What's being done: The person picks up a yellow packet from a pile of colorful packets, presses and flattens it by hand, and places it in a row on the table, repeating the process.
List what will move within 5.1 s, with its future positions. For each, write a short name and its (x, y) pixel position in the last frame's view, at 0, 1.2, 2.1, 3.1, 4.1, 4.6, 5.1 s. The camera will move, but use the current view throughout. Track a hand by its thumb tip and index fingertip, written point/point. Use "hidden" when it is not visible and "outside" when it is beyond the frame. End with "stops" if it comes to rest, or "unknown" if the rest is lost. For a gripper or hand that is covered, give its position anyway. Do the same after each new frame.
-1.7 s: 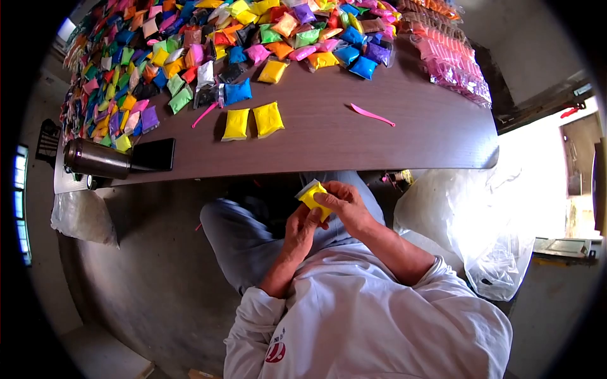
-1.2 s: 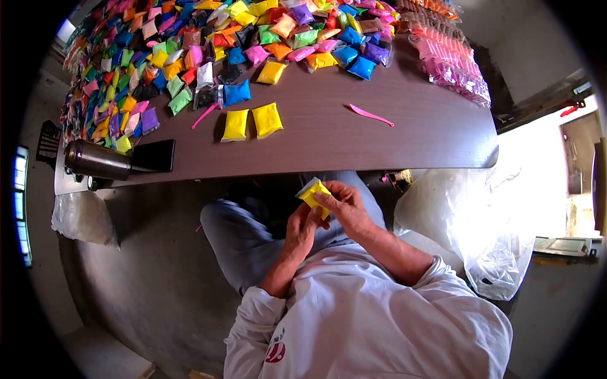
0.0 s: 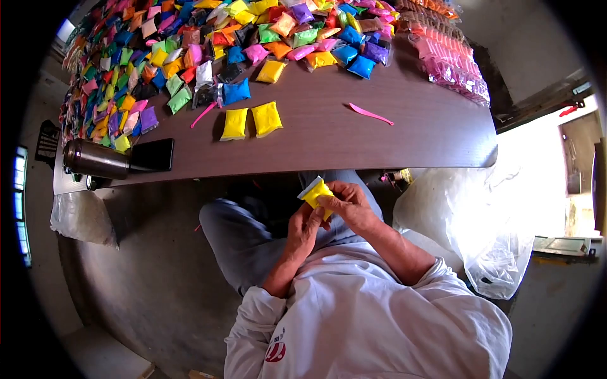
yellow packet: (318, 196) (318, 201) (288, 109) (263, 119) (268, 112) hidden hidden
yellow packet: (267, 118) (267, 118) (267, 118) (255, 120) (239, 127) (242, 129) (242, 131)
left hand: (321, 209)/(324, 204) (312, 211)/(318, 214) (278, 211)/(285, 216) stops
right hand: (324, 198)/(317, 197) (320, 208)/(319, 202) (293, 105)/(287, 87) (261, 124)/(253, 105) (222, 142)/(222, 113) (236, 138)/(213, 108) (240, 143)/(219, 117)

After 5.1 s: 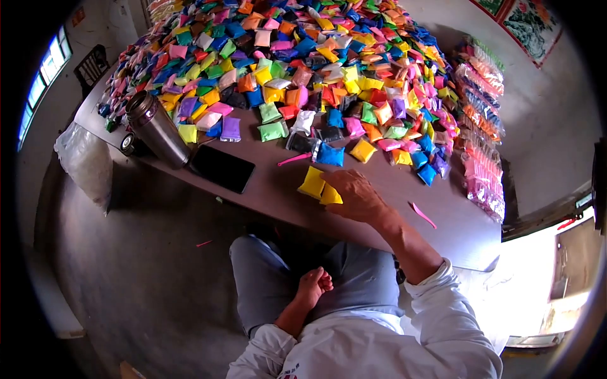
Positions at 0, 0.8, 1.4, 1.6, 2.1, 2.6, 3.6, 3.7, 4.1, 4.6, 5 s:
yellow packet: hidden (356, 196) (331, 189) stops
yellow packet: (312, 182) (289, 172) stops
yellow packet: (331, 194) (307, 183) stops
golden yellow packet: (363, 150) (363, 150) (363, 150) (363, 150) (363, 150) (363, 150) (363, 150) (363, 150) (362, 151) (374, 204) (372, 241)
golden yellow packet: (401, 157) (401, 157) (401, 157) (401, 157) (401, 157) (393, 159) (410, 165) (417, 165) (412, 168) stops
right hand: (333, 205)/(325, 175) (354, 199)/(355, 178) (341, 202)/(345, 185) (344, 200)/(348, 185) (391, 178)/(389, 169) (408, 168)/(403, 158) (415, 177)/(419, 167) (425, 168)/(429, 160) (369, 161)/(374, 152) (379, 215)/(385, 205) (394, 246)/(389, 245)

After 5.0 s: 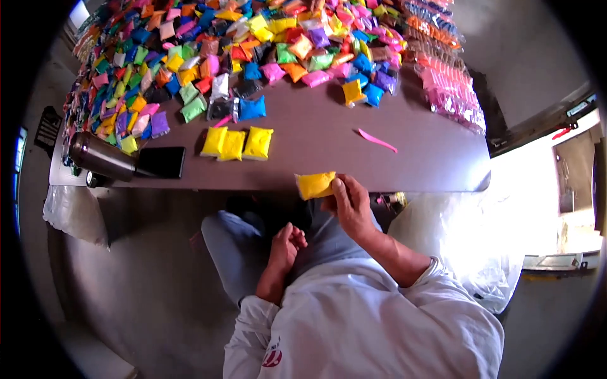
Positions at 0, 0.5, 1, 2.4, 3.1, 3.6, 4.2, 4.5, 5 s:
golden yellow packet: (316, 185) (311, 207) (314, 226) (374, 89) (364, 101) stops
yellow packet: hidden hidden hidden hidden hidden hidden (227, 51) (230, 55) (288, 89)
left hand: (288, 224)/(295, 233) (290, 228)/(308, 235) (304, 232)/(314, 241) (289, 228)/(295, 235) (286, 226)/(293, 233) (277, 226)/(285, 231) (275, 224)/(283, 228) (276, 224)/(283, 229) (283, 225)/(290, 231)
right hand: (335, 185)/(330, 184) (332, 200)/(324, 208) (320, 217)/(315, 221) (378, 93)/(382, 79) (289, 87)/(284, 81) (235, 75)/(232, 68) (236, 68)/(231, 61) (236, 62)/(233, 61) (300, 84)/(288, 85)

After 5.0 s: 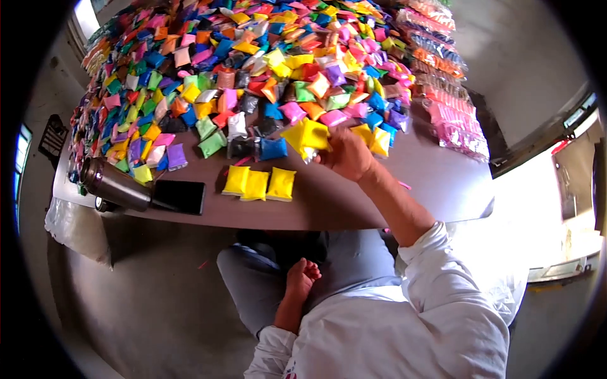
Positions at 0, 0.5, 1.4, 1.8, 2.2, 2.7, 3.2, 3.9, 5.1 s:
yellow packet: (315, 135) (373, 183) (329, 264) (333, 265) (337, 266) (336, 264) (331, 261) (331, 260) (316, 197)
yellow packet: (297, 140) (352, 171) (356, 178) stops
left hand: (302, 260)/(309, 266) (307, 258)/(313, 265) (326, 273)/(333, 277) (330, 274)/(334, 279) (333, 276)/(334, 282) (327, 274)/(330, 280) (324, 271)/(328, 276) (326, 272)/(329, 280) (310, 265)/(318, 274)
right hand: (327, 130)/(314, 130) (378, 187)/(370, 181) (337, 269)/(332, 265) (336, 261)/(332, 264) (332, 263)/(330, 265) (331, 266)/(330, 267) (331, 263)/(328, 264) (331, 259)/(328, 261) (319, 198)/(325, 181)

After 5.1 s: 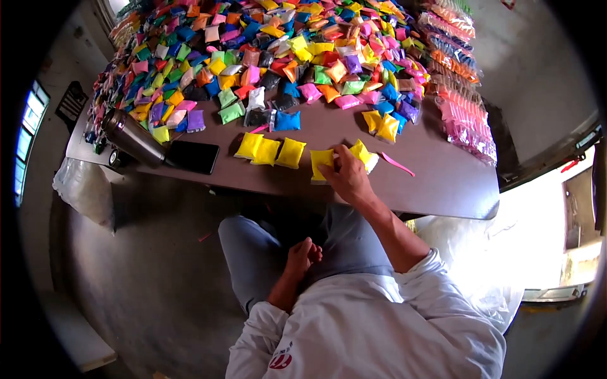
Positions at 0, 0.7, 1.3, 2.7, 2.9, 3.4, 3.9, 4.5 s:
yellow packet: (322, 165) (315, 156) stops
yellow packet: (363, 155) (363, 155) (361, 154) (366, 156) (366, 156) (360, 154) (327, 238) (317, 232)
right hand: (324, 167)/(332, 152) (321, 158)/(324, 146) (371, 159)/(374, 151) (324, 166)/(312, 161) (335, 161)/(328, 155) (369, 158)/(372, 149) (333, 243)/(332, 231) (319, 233)/(316, 235)

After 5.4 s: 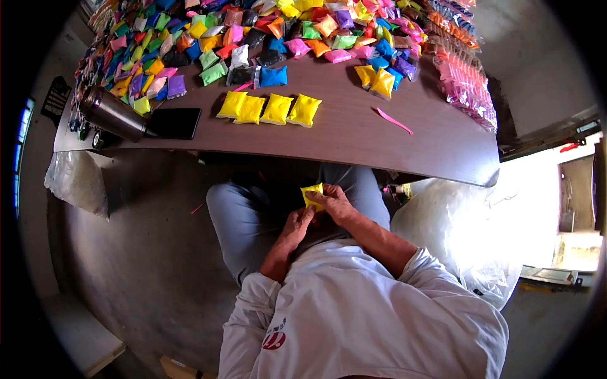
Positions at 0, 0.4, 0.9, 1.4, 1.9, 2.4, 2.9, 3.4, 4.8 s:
yellow packet: (313, 197) (313, 196) (315, 198) (312, 196) (314, 197) (324, 192) (330, 116) (327, 113) (307, 108)
left hand: (311, 206)/(316, 218) (311, 205)/(313, 219) (314, 206)/(318, 220) (311, 206)/(313, 221) (314, 209)/(314, 224) (315, 210)/(320, 220) (300, 201)/(302, 216) stops
right hand: (310, 193)/(309, 196) (316, 189)/(313, 194) (315, 199)/(314, 202) (313, 195)/(314, 202) (314, 197)/(313, 199) (323, 199)/(327, 186) (339, 113)/(344, 97) (334, 112)/(336, 102) (333, 96)/(334, 102)

